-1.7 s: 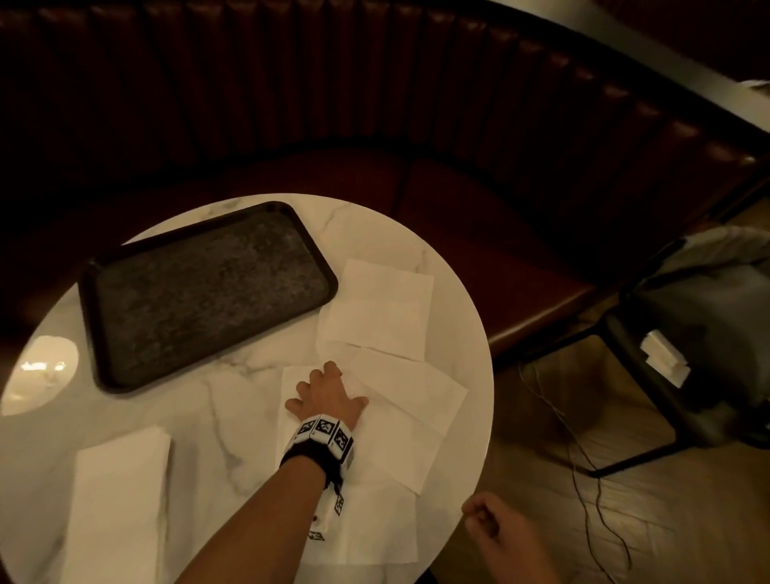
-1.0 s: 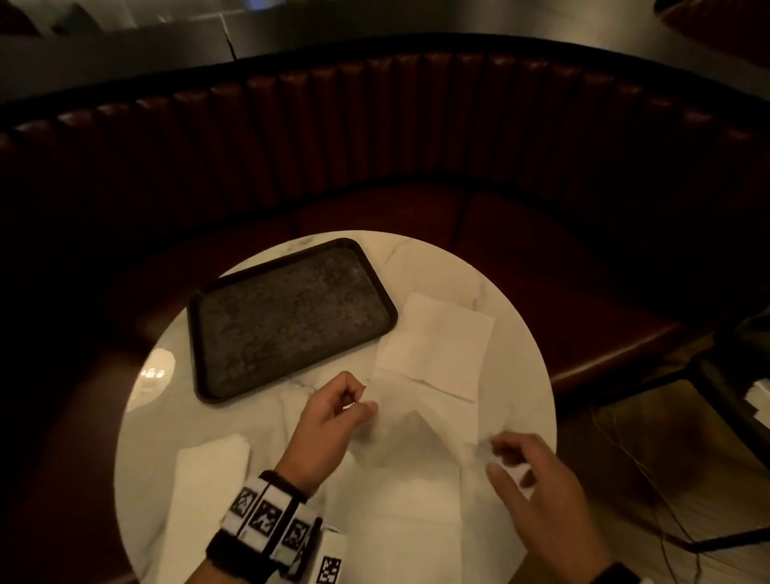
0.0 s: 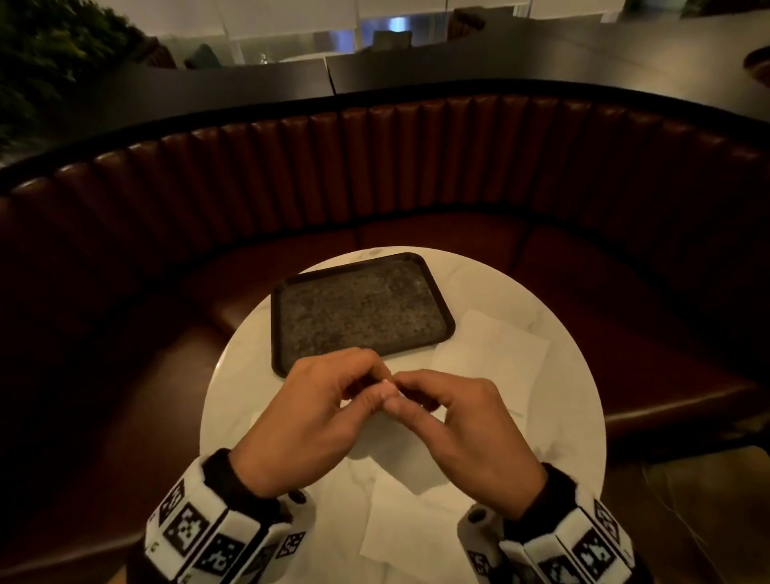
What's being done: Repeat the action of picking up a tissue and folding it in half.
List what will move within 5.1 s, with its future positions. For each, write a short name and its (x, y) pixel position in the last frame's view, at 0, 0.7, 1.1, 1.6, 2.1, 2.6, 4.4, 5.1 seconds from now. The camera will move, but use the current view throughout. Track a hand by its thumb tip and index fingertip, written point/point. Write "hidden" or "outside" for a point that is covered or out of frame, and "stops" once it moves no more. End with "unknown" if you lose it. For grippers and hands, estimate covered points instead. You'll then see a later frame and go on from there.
white paper tissue: (403, 448) (326, 498) (271, 480) (271, 461) stops
white paper tissue: (496, 359) (496, 359) (496, 359) (496, 359) (496, 359) (496, 359) hidden (332, 427)
left hand: (397, 386)/(400, 398) (247, 522)/(252, 534) (227, 535)/(234, 547) (229, 549)/(214, 557) unknown
right hand: (387, 399)/(377, 392) (349, 425)/(347, 438) (261, 418)/(268, 414) (274, 424)/(272, 406) unknown

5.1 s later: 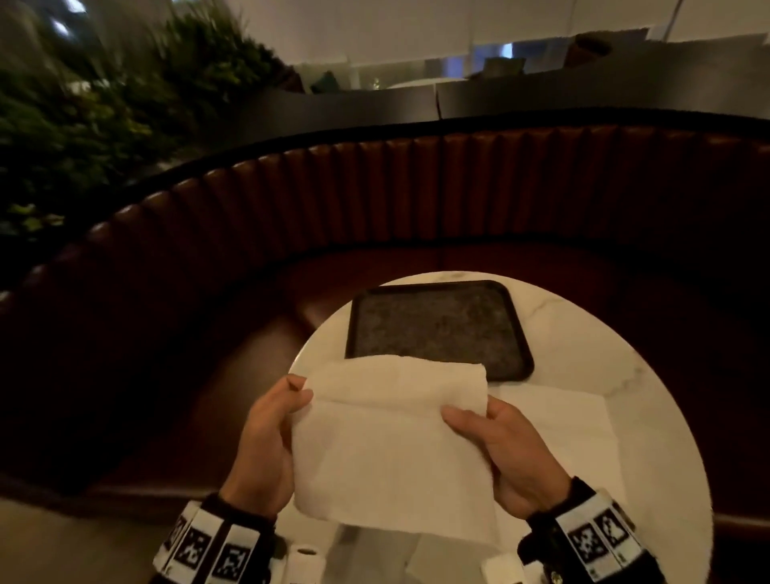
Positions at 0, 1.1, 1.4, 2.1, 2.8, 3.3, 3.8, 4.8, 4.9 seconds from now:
white paper tissue: (393, 443) (449, 467) (413, 480) (357, 505) (321, 478) (342, 454) stops
white paper tissue: (565, 434) (565, 434) (565, 434) (565, 434) (565, 434) (565, 434) (565, 434) (556, 373) (545, 350)
left hand: (316, 391)/(322, 398) (370, 399)/(381, 400) (392, 425)/(399, 421) (301, 510)/(302, 510) (285, 511)/(274, 519) (399, 456)/(392, 448) (513, 421)/(497, 412) (540, 358)/(563, 346) (514, 370)/(543, 352)
right hand: (443, 414)/(431, 399) (539, 422)/(516, 425) (514, 444)/(469, 399) (391, 434)/(393, 445) (330, 429)/(330, 415) (535, 529)/(534, 496) outside (618, 442)/(621, 416) (570, 406)/(579, 369)

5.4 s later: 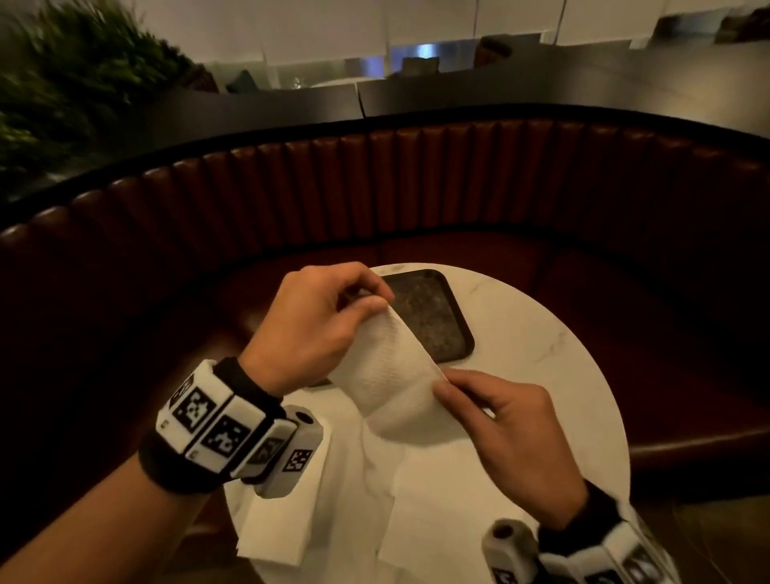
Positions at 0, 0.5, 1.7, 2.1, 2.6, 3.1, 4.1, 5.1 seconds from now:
white paper tissue: (391, 376) (360, 441) (287, 495) stops
white paper tissue: (439, 530) (439, 530) (439, 530) (439, 530) (452, 508) (417, 403) (392, 390) (340, 430)
left hand: (384, 300)/(394, 298) (287, 460)/(288, 461) (416, 458)/(398, 458) (431, 497)/(401, 479) (414, 471)/(412, 477) (423, 320)/(409, 315) (316, 388)/(325, 355) (288, 367)/(290, 361)
right hand: (435, 390)/(422, 381) (384, 363)/(383, 372) outside/(605, 567) outside outside/(576, 572) (511, 444)/(508, 432) (445, 435)/(444, 369) (384, 426)/(375, 426)

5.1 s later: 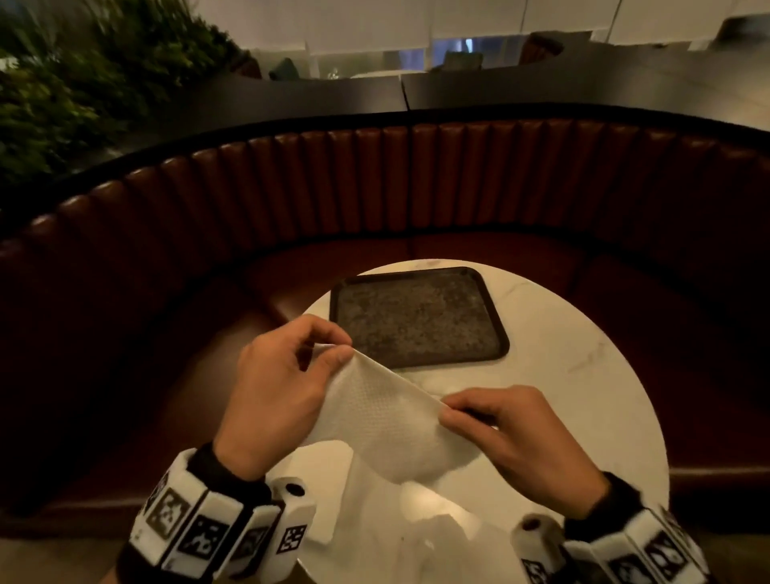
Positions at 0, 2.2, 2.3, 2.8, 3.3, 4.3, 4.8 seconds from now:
white paper tissue: (387, 415) (308, 466) (308, 466) (308, 466) (308, 466) hidden hidden
white paper tissue: hidden (491, 448) (485, 430) (450, 413) (459, 442) (429, 441) (313, 474)
left hand: (351, 348)/(355, 343) (476, 425)/(459, 412) (476, 409)/(457, 391) (458, 404)/(415, 367) (493, 344)/(493, 321) (372, 394)/(368, 398) (274, 516)/(274, 524)
right hand: (440, 415)/(429, 415) (608, 576)/(601, 561) (580, 525)/(576, 509) (475, 397)/(467, 386) (475, 398)/(461, 395) (489, 407)/(483, 421) (310, 415)/(326, 415)

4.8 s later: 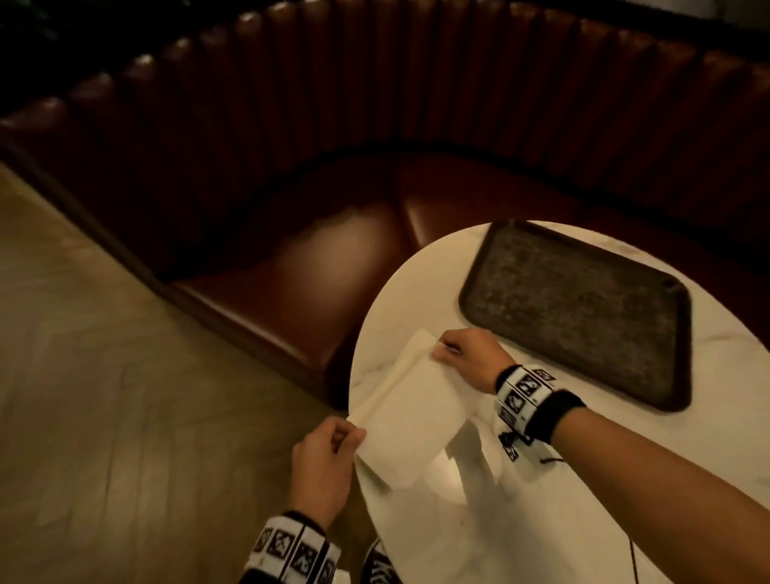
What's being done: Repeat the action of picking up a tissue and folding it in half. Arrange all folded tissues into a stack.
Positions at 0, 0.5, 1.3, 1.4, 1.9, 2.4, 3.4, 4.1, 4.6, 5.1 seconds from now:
stack of folded white tissues: (395, 397) (395, 397) (429, 429) (456, 425) (557, 459) (557, 454) (556, 450) (622, 450) (578, 435) (588, 426)
left hand: (362, 429)/(361, 437) (386, 421)/(343, 396) (399, 440)/(392, 406) (421, 438)/(423, 397) (522, 454)/(542, 413) (511, 452)/(535, 404) (514, 434)/(531, 404) (588, 442)/(605, 419) (585, 442)/(590, 412) (602, 434)/(596, 401)
right hand: (432, 353)/(447, 362) (421, 360)/(432, 325) (482, 422)/(477, 380) (512, 443)/(511, 396) (593, 508)/(616, 480) (604, 499)/(621, 469) (597, 487)/(611, 466) (669, 480)/(696, 438) (581, 454)/(600, 425) (590, 432)/(594, 410)

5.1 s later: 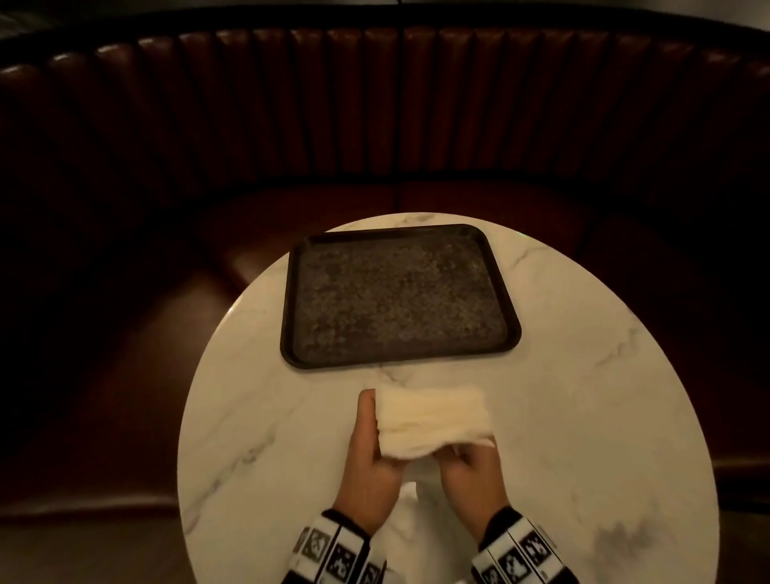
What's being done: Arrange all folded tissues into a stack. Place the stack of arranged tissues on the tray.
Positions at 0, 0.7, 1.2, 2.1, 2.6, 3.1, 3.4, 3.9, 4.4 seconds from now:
stack of folded white tissues: (433, 424) (399, 432) (401, 449) (394, 425) (383, 396) (347, 325) (333, 296) stops
left hand: (434, 437)/(415, 405) (347, 469)/(317, 382) (360, 461)/(348, 437) (344, 444)/(345, 412) (256, 368)/(311, 370) (332, 300)/(313, 279) (322, 275)/(317, 274) (318, 283)/(296, 267) (317, 291)/(310, 249)
right hand: (433, 434)/(430, 406) (464, 461)/(450, 437) (455, 468)/(442, 429) (444, 455)/(441, 424) (402, 470)/(419, 436) (364, 378)/(369, 364) (345, 338)/(344, 332) (357, 300)/(381, 279) (350, 290)/(358, 248)

